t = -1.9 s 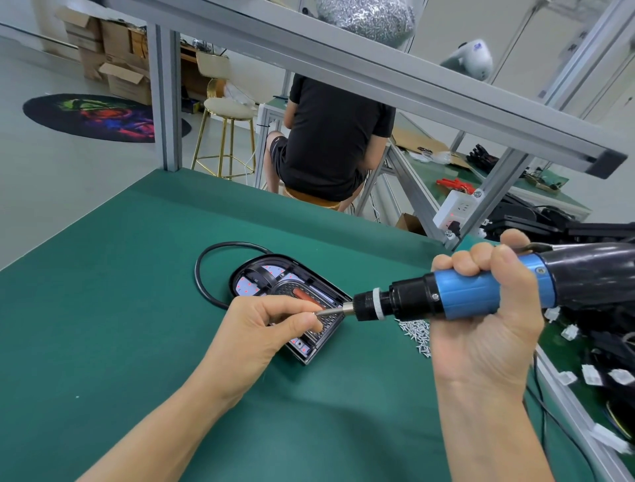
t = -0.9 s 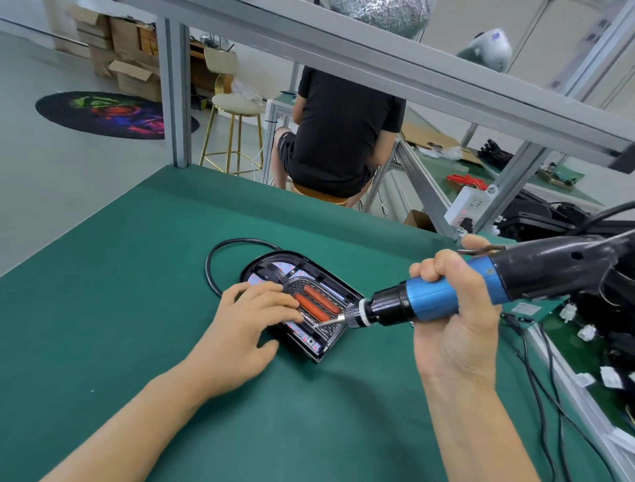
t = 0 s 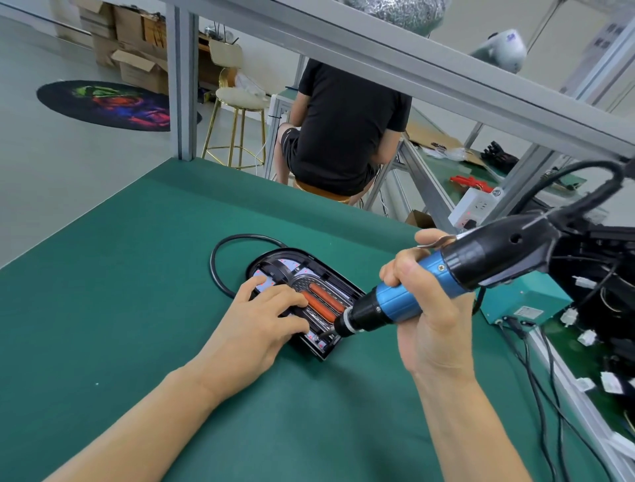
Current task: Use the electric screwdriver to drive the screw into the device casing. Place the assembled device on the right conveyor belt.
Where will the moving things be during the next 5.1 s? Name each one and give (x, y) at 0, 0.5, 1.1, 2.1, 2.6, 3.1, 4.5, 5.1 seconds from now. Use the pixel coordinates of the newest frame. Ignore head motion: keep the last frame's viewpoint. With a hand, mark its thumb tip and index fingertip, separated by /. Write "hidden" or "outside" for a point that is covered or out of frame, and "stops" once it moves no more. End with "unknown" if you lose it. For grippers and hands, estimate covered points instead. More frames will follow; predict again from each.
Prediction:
blue and black electric screwdriver: (419, 286) (427, 279) (426, 289) (399, 291) (469, 286) outside (508, 357) (511, 348)
black device casing with orange strips and cable: (311, 299) (309, 298) (308, 296) (326, 305) stops
left hand: (286, 333)/(301, 336) (298, 333)/(299, 339) (293, 336)/(298, 336) (287, 340)/(302, 337) (292, 339)/(307, 336) (288, 324)/(305, 313) (285, 300)/(292, 282) (243, 261)/(229, 267)
right hand: (386, 264)/(416, 240) (377, 263)/(401, 237) (378, 269)/(404, 261) (342, 293)/(367, 264) (420, 260)/(449, 231) (618, 256)/(620, 264) (487, 330)/(497, 327) (352, 276)/(364, 298)

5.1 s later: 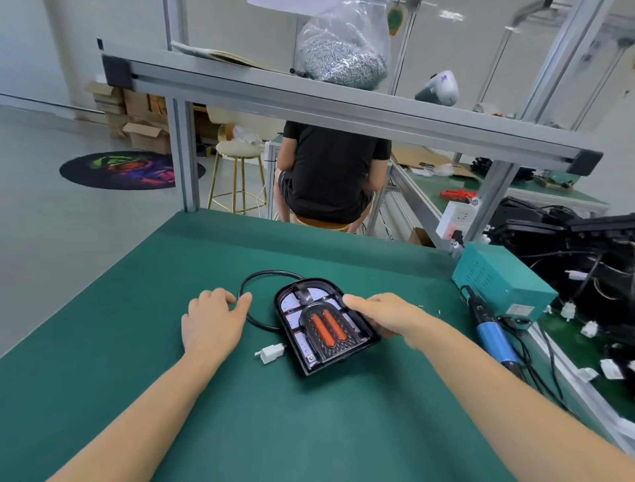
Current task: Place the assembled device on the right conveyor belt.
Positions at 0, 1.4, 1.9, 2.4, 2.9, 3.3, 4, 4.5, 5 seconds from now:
black device casing with orange strips and cable: (323, 325) (319, 307) (316, 301) (307, 298) (304, 291) (329, 284) (402, 286) (524, 307) outside
left hand: (243, 294)/(233, 301) (258, 302)/(273, 278) (296, 321)/(298, 301) (292, 283)/(304, 285) (288, 280)/(299, 279) (309, 279)/(318, 274) (376, 276)/(386, 266) (486, 291)/(502, 288) outside
right hand: (341, 295)/(358, 314) (329, 300)/(327, 303) (328, 297)/(323, 297) (363, 263)/(341, 267) (326, 289)/(315, 295) (334, 308)/(337, 289) (416, 303)/(416, 284) (545, 319)/(553, 296) outside

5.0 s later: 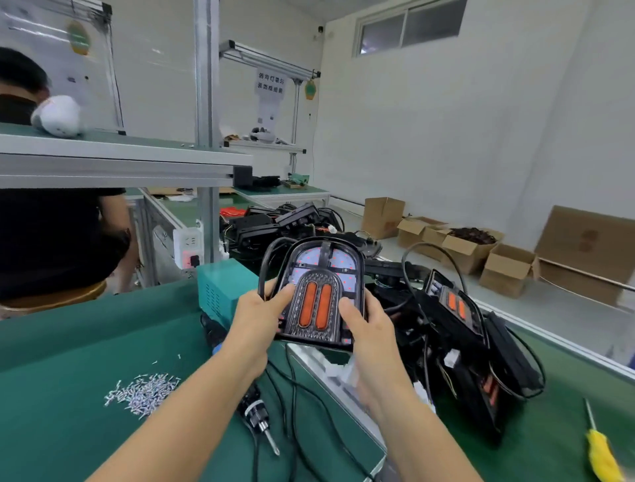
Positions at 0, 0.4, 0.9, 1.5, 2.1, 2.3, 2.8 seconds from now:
black device casing with orange strips and cable: (320, 294) (398, 256) (432, 254) (425, 260) (425, 264) (426, 262) (420, 259)
left hand: (293, 286)/(302, 286) (373, 258)/(356, 252) (417, 270)/(425, 241) (409, 271)/(424, 251) (411, 276)/(430, 253) (409, 280)/(431, 249) (394, 283)/(417, 246)
right hand: (339, 297)/(337, 281) (419, 259)/(414, 257) (446, 253)/(448, 263) (445, 250)/(447, 243) (434, 264)/(431, 279) (435, 262)/(430, 269) (428, 250)/(431, 255)

